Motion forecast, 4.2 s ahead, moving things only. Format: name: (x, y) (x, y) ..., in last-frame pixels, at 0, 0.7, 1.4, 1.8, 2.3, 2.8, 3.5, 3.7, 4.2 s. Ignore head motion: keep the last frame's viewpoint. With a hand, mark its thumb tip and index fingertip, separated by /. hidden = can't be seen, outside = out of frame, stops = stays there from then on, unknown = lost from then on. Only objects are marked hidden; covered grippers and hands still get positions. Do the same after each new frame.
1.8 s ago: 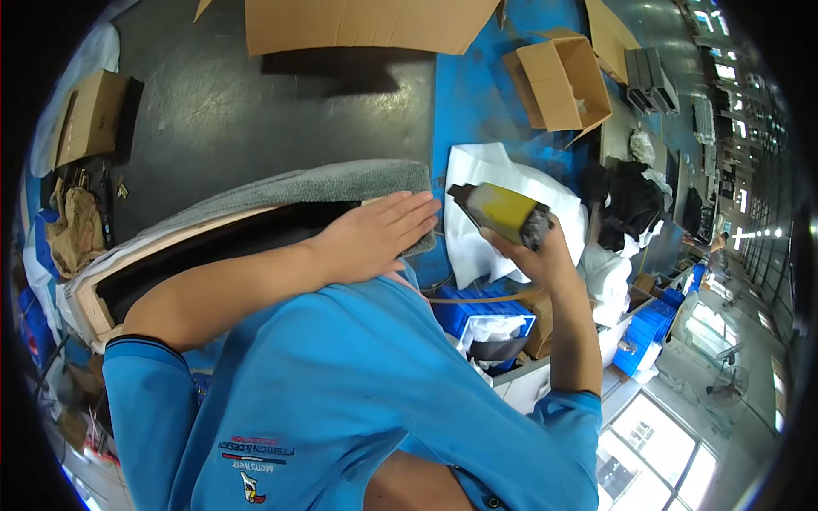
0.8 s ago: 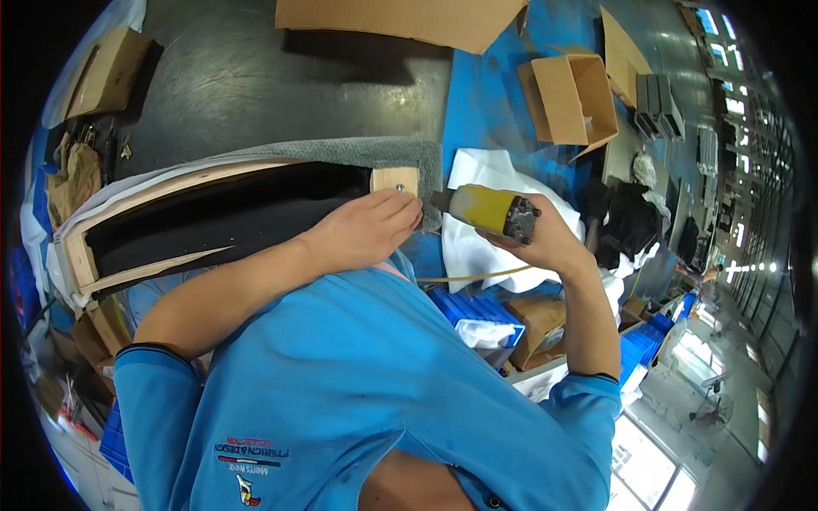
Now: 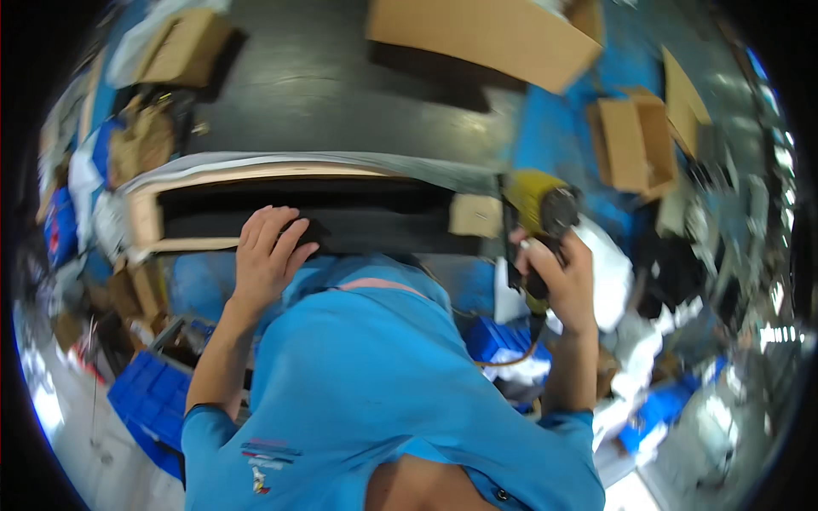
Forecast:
yellow pneumatic staple gun: (539, 204) (340, 167) (265, 177) (265, 177) (340, 180) (160, 201) (146, 214) (140, 215) (149, 219)
left hand: (303, 241)/(300, 218) (144, 189)/(150, 183) (154, 176)/(168, 177) (183, 180)/(212, 168) (179, 193)/(201, 175) (176, 205)/(197, 172) (159, 200)/(177, 172) (158, 212)/(176, 171) (156, 211)/(171, 169)
right hand: (523, 245)/(520, 239) (337, 213)/(366, 159) (161, 177)/(159, 169) (180, 201)/(173, 192) (336, 215)/(363, 173) (164, 227)/(180, 230) (153, 243)/(160, 237) (148, 244)/(154, 238) (154, 243)/(166, 235)

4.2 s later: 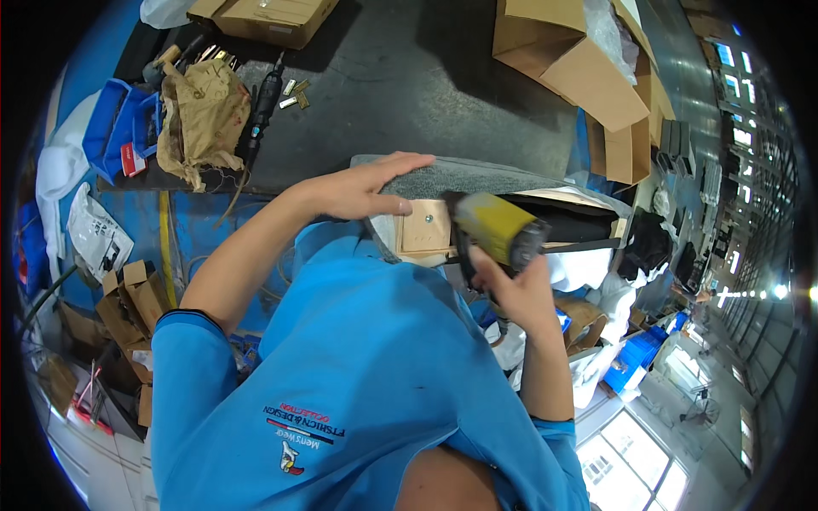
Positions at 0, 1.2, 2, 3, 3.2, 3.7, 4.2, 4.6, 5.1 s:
yellow pneumatic staple gun: (496, 227) (546, 225) (476, 264) (442, 268) (463, 262) (554, 170) (379, 133) stops
wooden frame with gray upholstery: (514, 212) (514, 212) (524, 220) (506, 219) (508, 220) (499, 222) stops
left hand: (408, 209)/(433, 159) (425, 249)/(421, 241) (431, 231)/(426, 223) (403, 210)/(411, 199) (404, 213)/(411, 198) (384, 171)/(384, 186) (371, 160)/(390, 148) (395, 161)/(390, 151) (392, 169)/(396, 147)
right hand: (476, 253)/(478, 243) (528, 245)/(527, 237) (464, 288)/(470, 270) (439, 291)/(440, 268) (454, 289)/(462, 263) (546, 203)/(553, 197) (397, 177)/(385, 147) (401, 159)/(383, 148) (405, 172)/(385, 151)

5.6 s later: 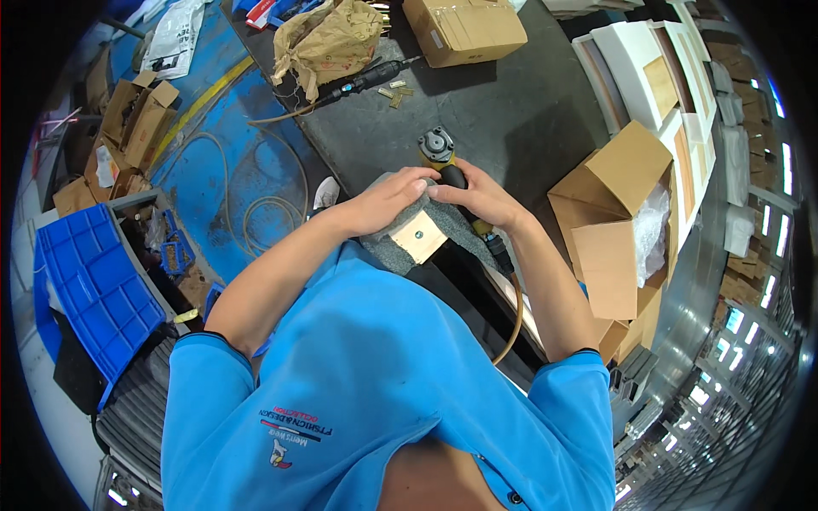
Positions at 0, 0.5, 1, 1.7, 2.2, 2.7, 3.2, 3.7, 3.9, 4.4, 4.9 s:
yellow pneumatic staple gun: (437, 151) (437, 150) (434, 150) (433, 151) (435, 152) (434, 154) (437, 152) (441, 153) (497, 169) (474, 213) (467, 214)
left hand: (421, 182)/(436, 176) (430, 200)/(433, 173) (416, 180)/(430, 173) (410, 198)/(429, 176) (407, 196)/(408, 184) (416, 212)/(417, 199) (421, 189)/(424, 171) (432, 192)/(432, 175) (438, 203)/(433, 175) (437, 215)/(442, 172) (440, 217)/(442, 168)
right hand: (432, 192)/(429, 169) (430, 184)/(428, 167) (426, 194)/(427, 163) (425, 197)/(434, 162) (425, 195)/(435, 165) (427, 189)/(433, 166) (429, 195)/(434, 164) (439, 184)/(439, 164) (483, 196)/(485, 192) (489, 250)/(471, 198) (484, 243)/(463, 193)

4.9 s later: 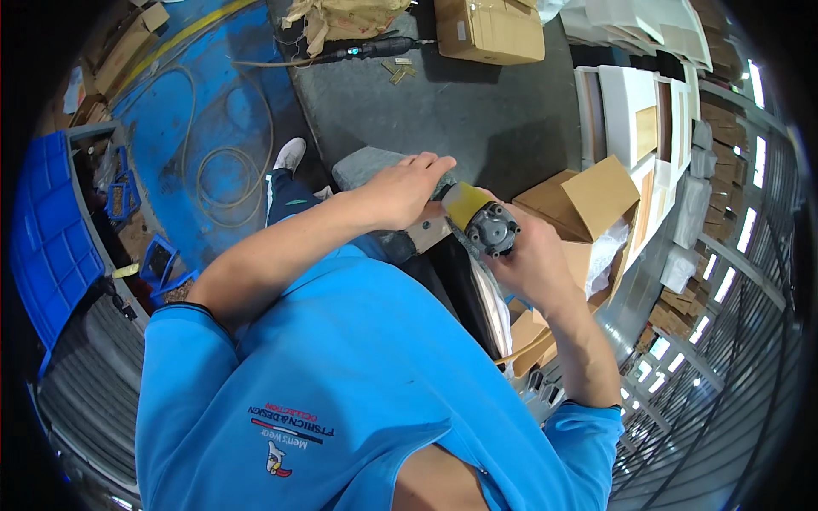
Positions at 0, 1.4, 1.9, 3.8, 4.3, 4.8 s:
yellow pneumatic staple gun: (478, 216) (436, 247) (443, 255) (491, 236) (467, 237) (474, 240)
left hand: (437, 209)/(450, 161) (393, 238)/(407, 177) (385, 217)/(407, 178) (427, 195)/(443, 152) (426, 215)/(442, 157) (407, 213)/(428, 162)
right hand: (488, 246)/(479, 194) (429, 284)/(431, 261) (432, 290)/(436, 265) (464, 266)/(468, 259) (455, 263)/(461, 250) (452, 268)/(457, 256)

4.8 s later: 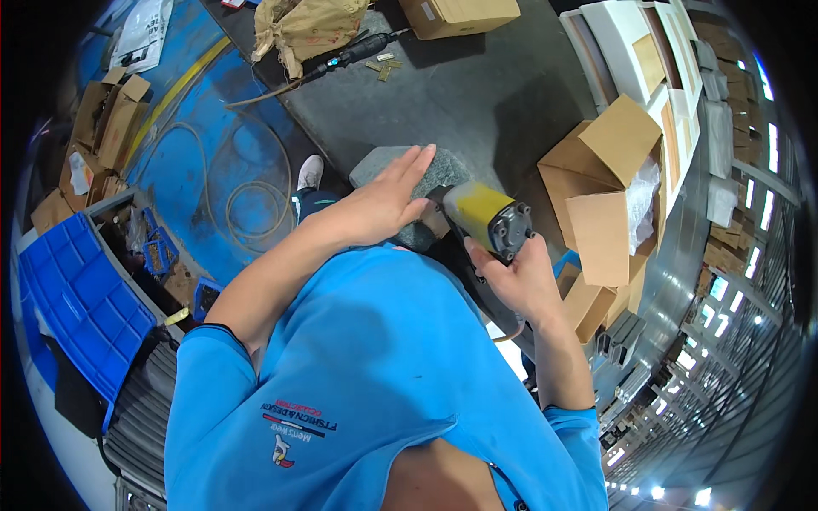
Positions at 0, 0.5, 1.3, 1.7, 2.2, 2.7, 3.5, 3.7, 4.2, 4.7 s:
yellow pneumatic staple gun: (487, 216) (469, 235) (499, 331) (522, 375) (532, 368) (533, 374) (560, 356) (556, 353) (557, 358) (555, 351)
wooden frame with gray upholstery: (465, 259) (465, 259) (551, 303) (552, 335) (592, 370) (592, 370) (598, 354) (593, 351) (575, 338) (595, 348)
left hand: (418, 205)/(426, 150) (416, 240)/(426, 152) (473, 213)/(477, 188) (532, 289)/(531, 284) (546, 284)/(537, 282) (548, 324)/(554, 323) (540, 326)/(562, 320) (534, 325)/(562, 318) (538, 299)/(531, 299) (530, 313)/(541, 320)
right hand: (469, 249)/(474, 236) (463, 267)/(469, 250) (479, 339)/(476, 338) (513, 370)/(511, 365) (526, 368)/(520, 362) (531, 370)/(521, 368) (551, 357)/(542, 354) (547, 357)/(537, 354) stops

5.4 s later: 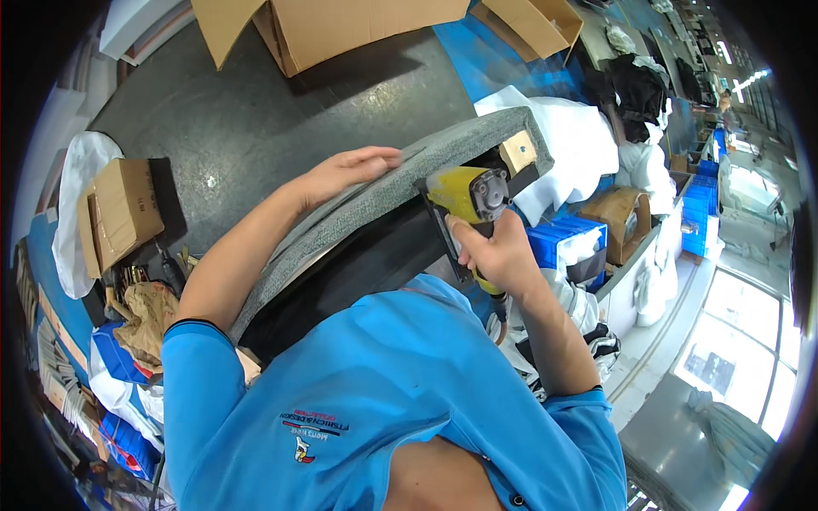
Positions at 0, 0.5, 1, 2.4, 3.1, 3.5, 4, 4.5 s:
yellow pneumatic staple gun: (465, 194) (461, 193) (417, 227) (369, 271) (355, 266) (356, 268) (323, 300) (326, 300)
wooden frame with gray upholstery: (381, 225) (363, 253) (333, 276) (235, 348) (266, 349) (245, 365) (222, 368) (208, 379)
left hand: (392, 193)/(413, 163) (381, 221)/(404, 192) (376, 228)/(390, 170) (330, 258)/(336, 199) (285, 257)/(306, 232) (312, 267)/(319, 221) (308, 289)/(302, 217) (284, 288)/(292, 246)
right hand: (451, 225)/(453, 224) (446, 225)/(446, 222) (403, 263)/(409, 258) (355, 306)/(365, 301) (338, 300)/(343, 294) (337, 302)/(346, 294) (312, 332)/(322, 330) (311, 332)/(317, 329)

